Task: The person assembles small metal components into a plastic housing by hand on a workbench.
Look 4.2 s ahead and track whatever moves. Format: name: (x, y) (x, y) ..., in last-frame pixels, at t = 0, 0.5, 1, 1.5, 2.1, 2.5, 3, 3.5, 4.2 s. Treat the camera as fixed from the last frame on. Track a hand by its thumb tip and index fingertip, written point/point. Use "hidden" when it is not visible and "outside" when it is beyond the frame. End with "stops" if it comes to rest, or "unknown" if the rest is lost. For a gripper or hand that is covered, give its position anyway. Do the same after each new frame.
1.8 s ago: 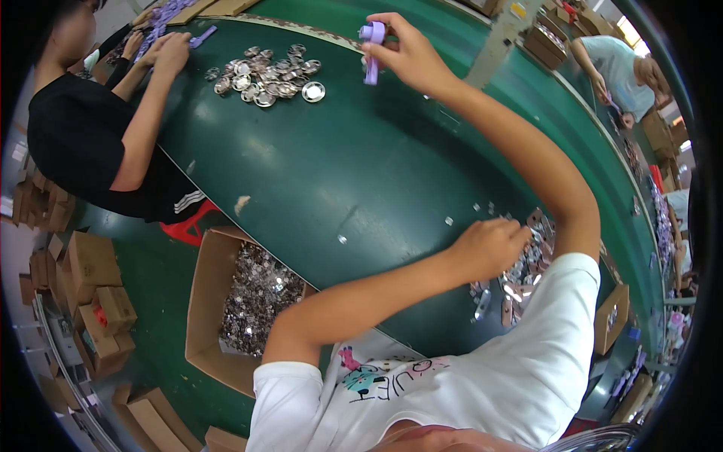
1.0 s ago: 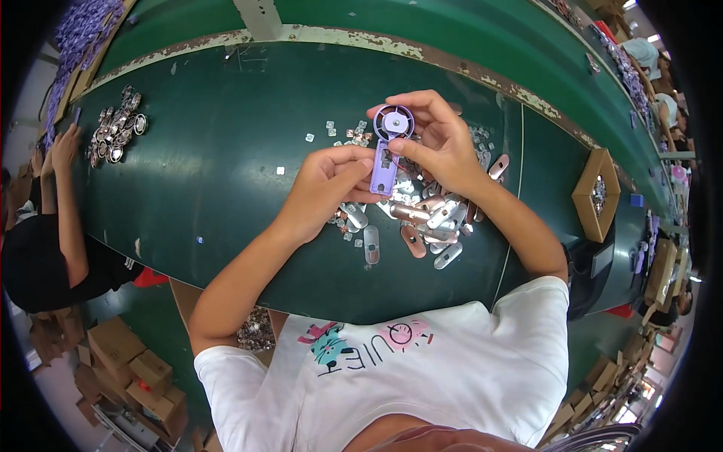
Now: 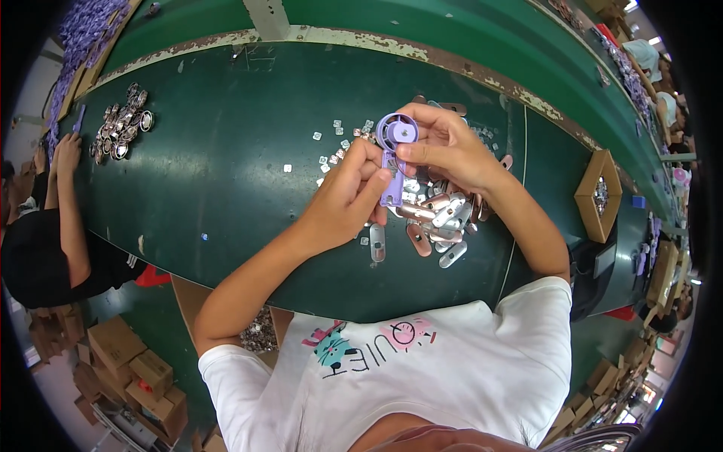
purple plastic fan housing: (394, 157) (513, 35) (609, 107) stops
oval metal cover plate: hidden hidden hidden (378, 152) (357, 146) (362, 130) (368, 135) (381, 157) (317, 110)
left hand: (389, 176)/(383, 169) (379, 165)/(380, 156) (383, 188)/(390, 175) (364, 156)/(358, 154) (361, 149)/(348, 150) (366, 147)/(357, 138) (370, 150)/(366, 138) (376, 162)/(377, 152) (314, 111)/(314, 109)
right hand: (400, 151)/(389, 133) (506, 21)/(528, 24) (392, 134)/(391, 126) (396, 126)/(385, 119) (385, 131)/(375, 119) (382, 137)/(381, 119) (376, 144)/(378, 134) (382, 155)/(382, 132) (392, 127)/(388, 116)

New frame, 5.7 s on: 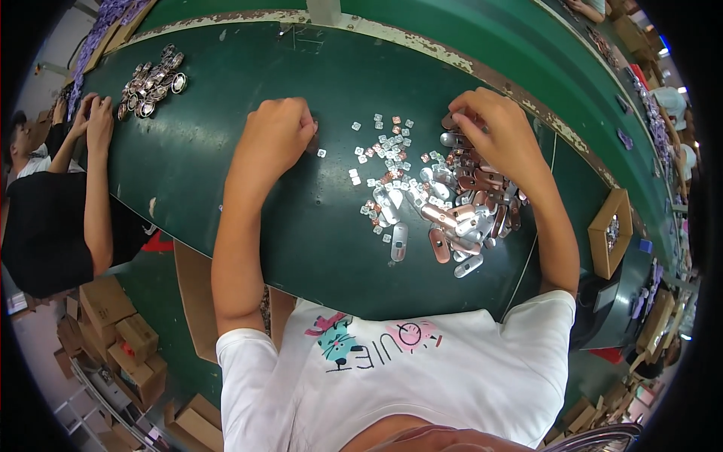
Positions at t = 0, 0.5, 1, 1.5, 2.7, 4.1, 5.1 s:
purple plastic fan housing: hidden hidden hidden outside outside (443, 142) (426, 144)
oval metal cover plate: (313, 136) (314, 132) (355, 98) (379, 120) (391, 134) (409, 155) (412, 149)
left hand: (310, 123)/(301, 126) (313, 131)/(298, 121) (363, 109)/(350, 98) (385, 123)/(376, 122) (391, 130)/(385, 128) (402, 140)/(409, 142) (403, 152)/(401, 145)
right hand: (463, 118)/(462, 113) (460, 120)/(460, 113) (495, 68)/(495, 60) (515, 75)/(515, 71) (513, 69)/(515, 62) (450, 132)/(433, 93) (424, 142)/(415, 119)

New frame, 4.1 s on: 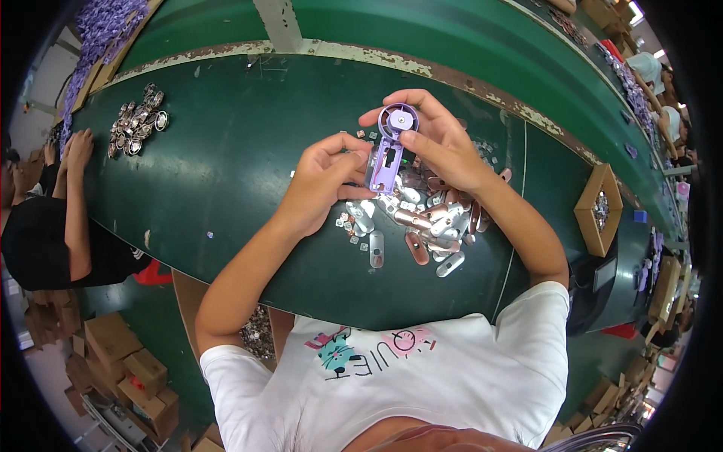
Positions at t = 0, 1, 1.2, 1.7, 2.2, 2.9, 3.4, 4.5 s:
purple plastic fan housing: (391, 147) (378, 152) (376, 158) (387, 122) (386, 129) (402, 125) (599, 105) (599, 105)
oval metal cover plate: (372, 165) (375, 159) (373, 166) (384, 133) (384, 142) (405, 140) hidden hidden
left hand: (363, 152)/(371, 153) (367, 163)/(366, 156) (368, 166)/(362, 149) (371, 158)/(363, 141) (381, 174)/(370, 172) (384, 184)/(369, 145) (383, 188)/(387, 163) (391, 222)/(402, 218)
right hand: (402, 136)/(385, 103) (384, 151)/(375, 131) (383, 151)/(379, 142) (405, 120)/(395, 105) (403, 126)/(392, 109) (419, 112)/(412, 87) (494, 58)/(515, 48) (378, 163)/(374, 146)

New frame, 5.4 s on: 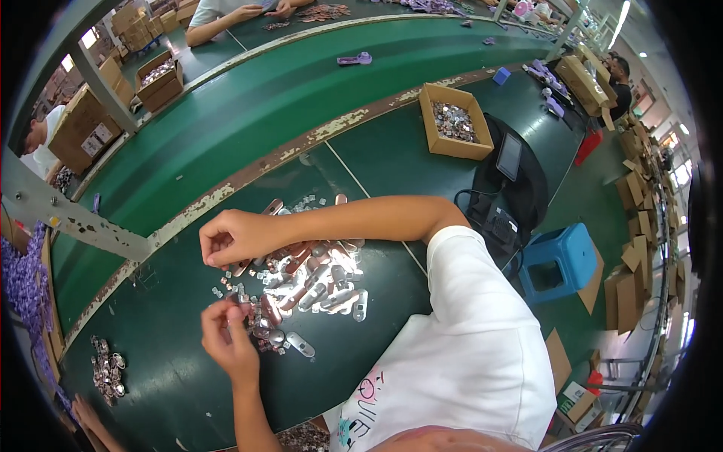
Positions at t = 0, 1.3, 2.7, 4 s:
oval metal cover plate: (235, 305) (215, 279) (219, 288) (220, 291)
left hand: (231, 306)/(228, 301) (223, 291)/(225, 285) (216, 293)/(214, 287) (218, 292)/(222, 287)
right hand: (214, 265)/(215, 263) (226, 278)/(217, 275) (218, 268)/(214, 261) (225, 291)/(213, 276)

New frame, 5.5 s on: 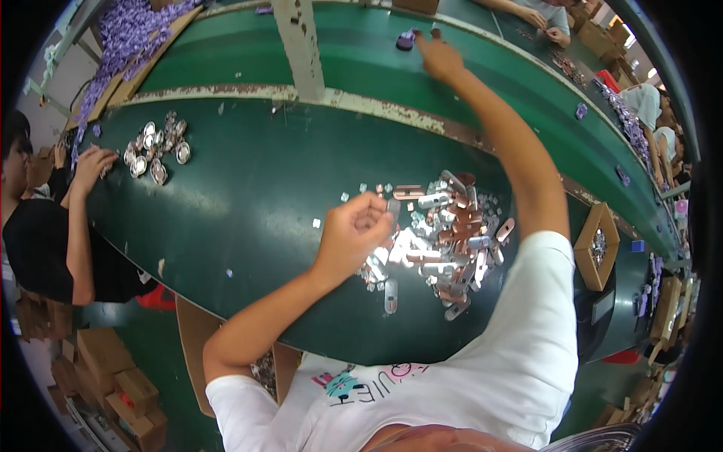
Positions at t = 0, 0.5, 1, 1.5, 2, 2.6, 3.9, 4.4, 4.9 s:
purple plastic fan housing: (406, 41) (426, 39) (423, 179) (405, 196) (403, 198) (397, 197) (388, 198) (383, 218) (525, 111)
oval metal cover plate: (391, 215) (399, 216) (393, 207) (400, 211) (397, 212) (390, 204) (409, 187) (412, 200) hidden
left hand: (391, 218)/(390, 217) (396, 218)/(398, 213) (383, 204)/(393, 200) (386, 208)/(400, 206) (390, 212)/(400, 209) (383, 209)/(390, 204) (405, 217)/(396, 202) (411, 229)/(404, 234) (414, 235)/(413, 209)
right hand: (428, 57)/(411, 36) (416, 45)/(422, 35) (425, 150)/(410, 142) (401, 183)/(397, 160) (394, 188)/(388, 159) (395, 189)/(392, 176) (423, 168)/(423, 145) (423, 176)/(420, 160) (526, 103)/(545, 104)

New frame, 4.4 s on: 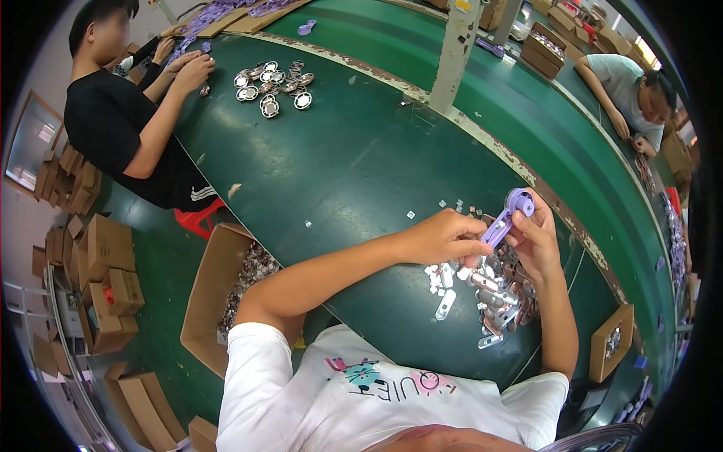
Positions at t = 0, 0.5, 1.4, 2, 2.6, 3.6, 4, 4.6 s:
purple plastic fan housing: (507, 219) (600, 196) (625, 196) stops
oval metal cover plate: (445, 305) (445, 305) (445, 305) hidden hidden hidden hidden (481, 214)
left hand: (490, 251)/(480, 254) (486, 259)/(494, 237) (465, 296)/(470, 287) (456, 307)/(461, 298) (451, 299)/(461, 290) (449, 282)/(463, 272) (461, 269)/(469, 261) (476, 214)/(477, 206)
right hand: (516, 212)/(516, 198) (602, 190)/(616, 197) (495, 236)/(499, 228) (505, 224)/(510, 220) (491, 234)/(490, 226) (495, 221)/(498, 214) (495, 219)/(495, 210) (484, 225)/(487, 216)

